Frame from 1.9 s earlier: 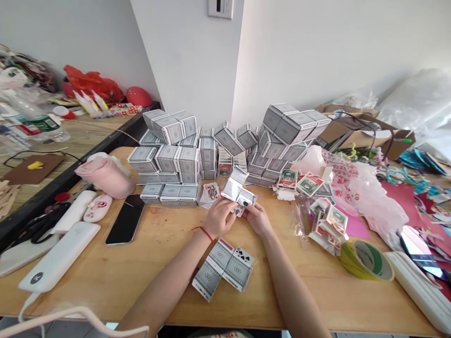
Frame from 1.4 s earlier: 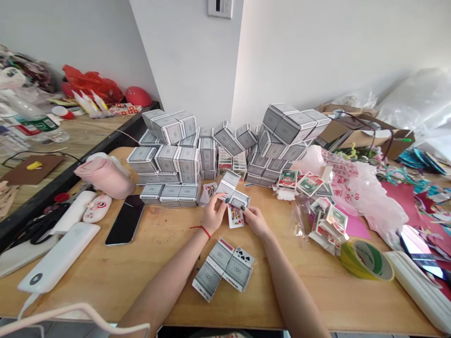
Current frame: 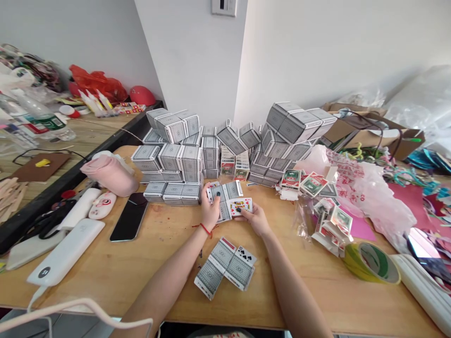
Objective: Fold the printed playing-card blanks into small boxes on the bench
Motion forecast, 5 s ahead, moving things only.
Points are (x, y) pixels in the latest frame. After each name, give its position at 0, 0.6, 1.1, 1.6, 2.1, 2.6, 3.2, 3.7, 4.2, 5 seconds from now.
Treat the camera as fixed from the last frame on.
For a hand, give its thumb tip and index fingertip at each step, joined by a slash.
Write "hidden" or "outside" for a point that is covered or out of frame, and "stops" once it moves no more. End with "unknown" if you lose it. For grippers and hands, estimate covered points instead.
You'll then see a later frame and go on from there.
red face playing card: (240, 207) (240, 208) (238, 209) (235, 209) (234, 210) (233, 210) (234, 208) (235, 209) (229, 214) hidden
left hand: (218, 195)/(210, 184) (219, 196)/(213, 185) (221, 197)/(216, 185) (224, 199)/(218, 185) (225, 199)/(219, 185) (224, 200)/(219, 185) (225, 198)/(217, 185) (228, 198)/(220, 185) (227, 200)/(222, 186) (230, 205)/(223, 186)
right hand: (241, 210)/(241, 205) (241, 212)/(242, 211) (238, 213)/(239, 214) (232, 214)/(234, 217) (231, 216)/(232, 217) (232, 217)/(231, 217) (240, 207)/(232, 213) (234, 210)/(226, 211) (229, 211)/(225, 217) (226, 216)/(228, 221)

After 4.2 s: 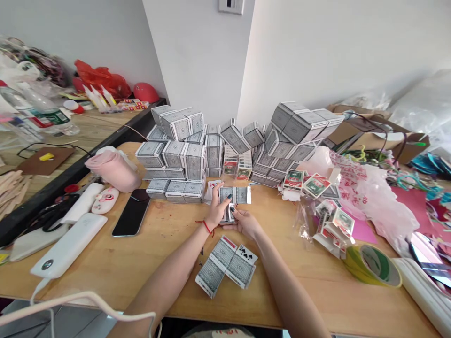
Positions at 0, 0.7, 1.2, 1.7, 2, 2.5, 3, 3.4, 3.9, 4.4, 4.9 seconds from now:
interlocked grey-backed playing-card blank: (233, 200) (234, 200) (235, 199) (240, 196) (246, 194) (248, 194) (253, 194) (252, 195) (236, 201) (233, 203) (228, 199)
dark face playing card: hidden hidden hidden (216, 188) (215, 188) (215, 189) (233, 196) (236, 198) (239, 227) (245, 209) (249, 201)
left hand: (229, 199)/(224, 185) (232, 203)/(225, 184) (236, 205)/(226, 182) unknown
right hand: (231, 209)/(227, 215) (228, 214)/(230, 220) (229, 215)/(231, 219) (236, 208)/(236, 214) (240, 206)/(240, 212) (241, 205)/(240, 210) (245, 206)/(242, 199) (244, 205)/(241, 201) (240, 218)/(237, 220) (249, 208)/(252, 211) (253, 204)/(252, 195)

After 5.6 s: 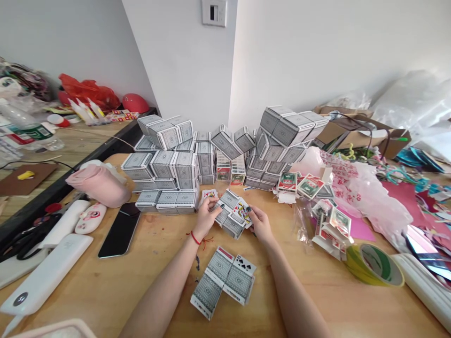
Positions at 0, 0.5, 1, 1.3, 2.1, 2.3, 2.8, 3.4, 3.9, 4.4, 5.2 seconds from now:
interlocked grey-backed playing-card blank: (231, 214) (232, 220) (233, 222) (233, 225) (236, 231) (236, 231) (235, 230) (235, 230) (235, 230) (235, 224) (238, 225)
dark face playing card: (242, 213) (243, 217) (243, 218) (242, 220) (245, 223) (245, 222) (243, 220) (238, 218) (237, 217) (246, 214) (246, 214)
left hand: (222, 209)/(220, 199) (224, 211)/(225, 199) (226, 214)/(228, 202) (227, 216)/(230, 204) (231, 216)/(231, 211) (232, 216)/(230, 216) (232, 214)/(227, 215) (232, 215)/(233, 212) (234, 217)/(232, 213) (228, 210)/(222, 203) (228, 212)/(230, 210)
right hand: (248, 210)/(242, 209) (247, 212)/(243, 214) (246, 212)/(243, 216) (245, 212)/(240, 215) (244, 212)/(245, 219) (246, 211)/(245, 218) (245, 216)/(244, 216) (239, 214)/(243, 221) (239, 215)/(241, 220) (240, 217)/(240, 216) (245, 212)/(246, 215)

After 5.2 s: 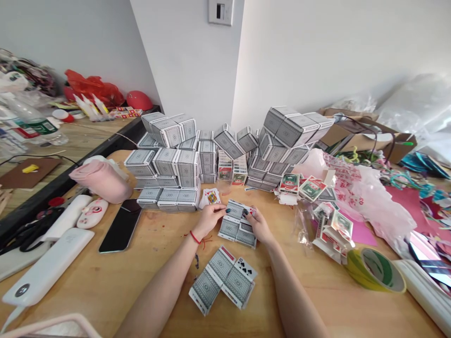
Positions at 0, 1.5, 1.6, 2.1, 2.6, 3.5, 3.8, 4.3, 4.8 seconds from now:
dark face playing card: (247, 214) hidden hidden hidden (237, 212) hidden hidden hidden hidden
left hand: (228, 211)/(231, 210) (227, 210)/(227, 212) (227, 210)/(228, 211) (229, 212)/(230, 206) (225, 208)/(226, 203) (233, 220)/(230, 207) (232, 221)/(231, 212) (235, 217)/(232, 215) (222, 206)/(222, 199)
right hand: (245, 212)/(246, 215) (241, 213)/(240, 217) (242, 214)/(241, 217) (240, 215)/(243, 218) (246, 214)/(241, 216) (233, 214)/(240, 219) (233, 216)/(240, 219) (236, 211)/(241, 218) (245, 207)/(247, 214)

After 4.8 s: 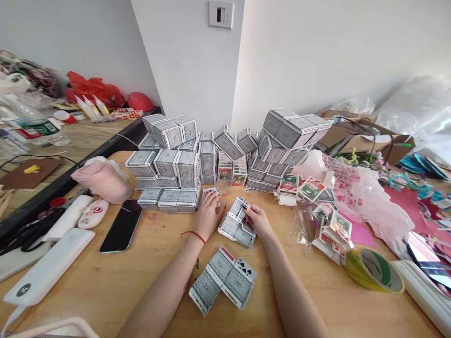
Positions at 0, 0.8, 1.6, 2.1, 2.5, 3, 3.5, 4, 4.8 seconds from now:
red and yellow face playing card: (210, 193) (210, 194) (222, 194) (226, 198) (226, 198) (225, 198) (226, 200) stops
left hand: (221, 207)/(222, 200) (219, 204)/(222, 199) (221, 207)/(224, 201) (218, 205)/(219, 196) (219, 205)/(217, 196) (218, 203)/(213, 193) (220, 206)/(214, 196) (219, 205)/(213, 196) (221, 210)/(214, 201)
right hand: (245, 208)/(247, 215) (245, 209)/(247, 214) (250, 206)/(249, 208) stops

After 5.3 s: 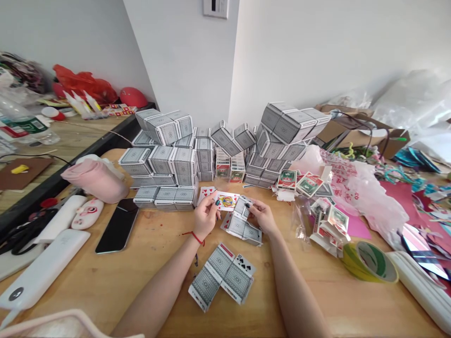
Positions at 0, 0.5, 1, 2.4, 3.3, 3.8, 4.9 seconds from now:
interlocked grey-backed playing-card blank: (243, 222) (242, 223) (241, 232) (245, 234) (242, 227) (241, 228) (237, 223)
red and yellow face playing card: (225, 201) (224, 202) (227, 206) (231, 210) (226, 208) stops
left hand: (218, 204)/(217, 193) (223, 206)/(215, 194) (227, 208)/(224, 192) (233, 215)/(232, 199) (226, 207)/(226, 206) (230, 209)/(226, 212) (226, 206)/(223, 214)
right hand: (248, 207)/(244, 199) (247, 207)/(243, 201) (243, 211)/(239, 203) (243, 208)/(242, 209) (244, 215)/(238, 214) (240, 215)/(239, 218) (239, 211)/(238, 214)

